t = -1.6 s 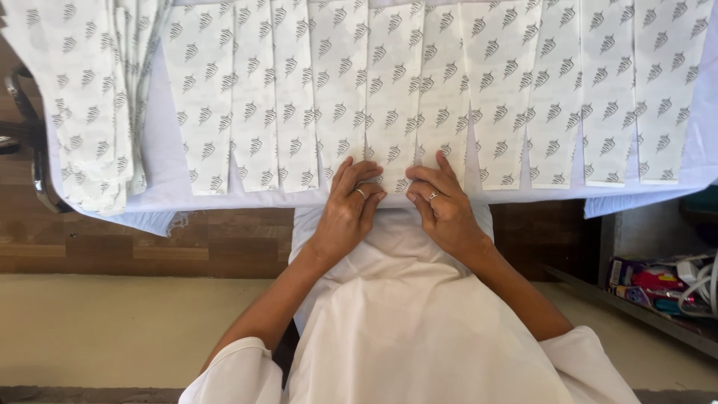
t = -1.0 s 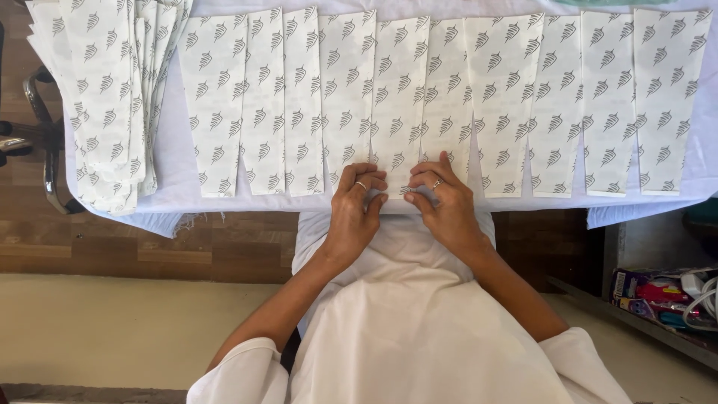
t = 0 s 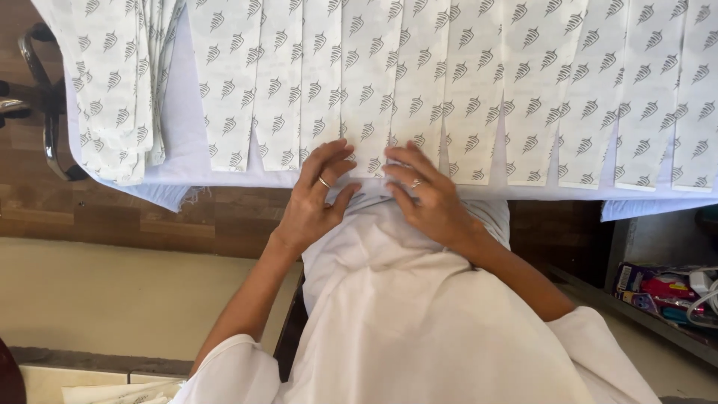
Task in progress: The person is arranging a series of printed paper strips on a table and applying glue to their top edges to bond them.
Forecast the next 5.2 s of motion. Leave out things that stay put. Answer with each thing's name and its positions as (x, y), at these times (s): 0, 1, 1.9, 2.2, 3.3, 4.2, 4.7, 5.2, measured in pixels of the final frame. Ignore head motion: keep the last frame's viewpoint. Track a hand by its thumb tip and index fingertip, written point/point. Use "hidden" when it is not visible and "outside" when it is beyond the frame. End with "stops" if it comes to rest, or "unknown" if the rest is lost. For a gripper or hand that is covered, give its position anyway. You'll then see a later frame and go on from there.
leaf-printed white paper strip: (321, 77) (321, 77) (321, 77) (321, 77) (335, 84) (353, 83) stops
leaf-printed white paper strip: (368, 83) (372, 83) (369, 83) (365, 84) (396, 85) stops
left hand: (359, 181)/(354, 166) (357, 173)/(351, 175) (353, 168)/(351, 161) (350, 170)/(355, 167) (350, 185)/(347, 170) (341, 174)/(334, 179) (332, 175)/(333, 176) (335, 170)/(332, 168)
right hand: (387, 182)/(381, 168) (376, 174)/(384, 172) (381, 175)/(384, 171) (374, 173)/(381, 167) (363, 178)/(360, 161) (362, 175)/(371, 180) (366, 174)/(367, 172) (366, 177)/(369, 168)

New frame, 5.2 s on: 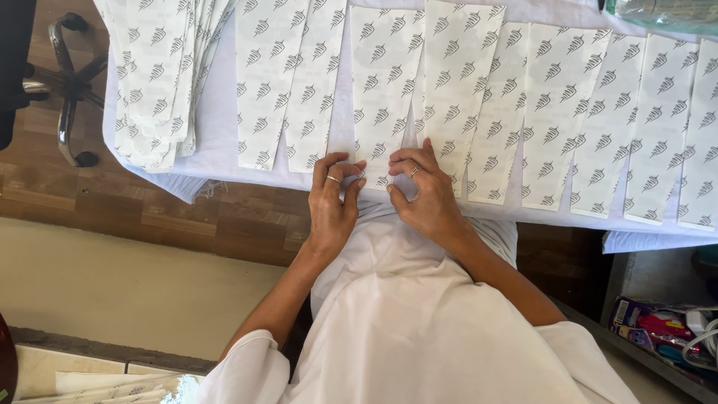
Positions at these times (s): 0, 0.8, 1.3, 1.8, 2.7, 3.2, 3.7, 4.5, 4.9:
leaf-printed white paper strip: (266, 79) (266, 79) (266, 79) (266, 79) (266, 79) (266, 79) (266, 79) (287, 66) (341, 90)
leaf-printed white paper strip: (315, 82) (314, 81) (353, 88) (368, 98) (367, 94) (368, 94) (368, 95) (376, 95) (399, 92)
leaf-printed white paper strip: (384, 97) (381, 96) (421, 94) (426, 104) stops
left hand: (361, 176)/(358, 174) (348, 168)/(341, 143) (383, 196)/(375, 163) (345, 190)/(344, 179) (348, 180)/(335, 180) (335, 177)/(340, 176) (344, 177)/(334, 172) (333, 149)/(313, 121) (336, 188)/(324, 144)
right hand: (388, 185)/(392, 177) (380, 189)/(369, 171) (407, 185)/(395, 164) (369, 193)/(369, 184) (366, 183)/(372, 180) (372, 184)/(370, 176) (367, 183)/(370, 175) (385, 186)/(371, 163) (371, 183)/(358, 167)

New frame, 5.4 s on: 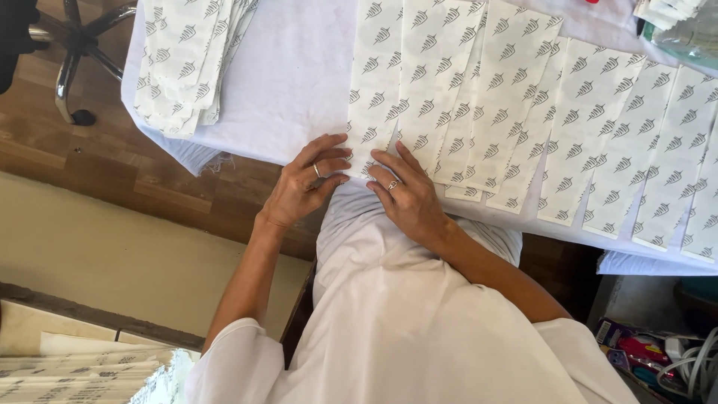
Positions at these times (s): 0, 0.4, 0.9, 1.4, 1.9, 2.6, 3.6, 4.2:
leaf-printed white paper strip: (375, 88) (374, 88) (373, 88) (375, 80) (378, 80) (379, 82) (375, 86) (463, 110)
leaf-printed white paper strip: (433, 88) (433, 88) (433, 88) (433, 88) (433, 88) (433, 88) (433, 88) (501, 118)
leaf-printed white paper strip: (705, 202) (705, 202) (705, 202) (705, 202) (705, 202) (705, 202) outside (572, 131)
left hand: (348, 176)/(350, 166) (345, 173)/(345, 173) (351, 167)/(341, 169) (344, 161)/(341, 153) (348, 161)/(339, 146) (359, 161)/(343, 144) (418, 101)/(377, 38) (535, 125)/(478, 69)
right hand: (366, 181)/(369, 170) (370, 182)/(373, 181) (368, 170)/(377, 175) (372, 171)/(375, 167) (376, 174)/(378, 164) (372, 169)/(378, 163) outside (522, 148)/(579, 118)

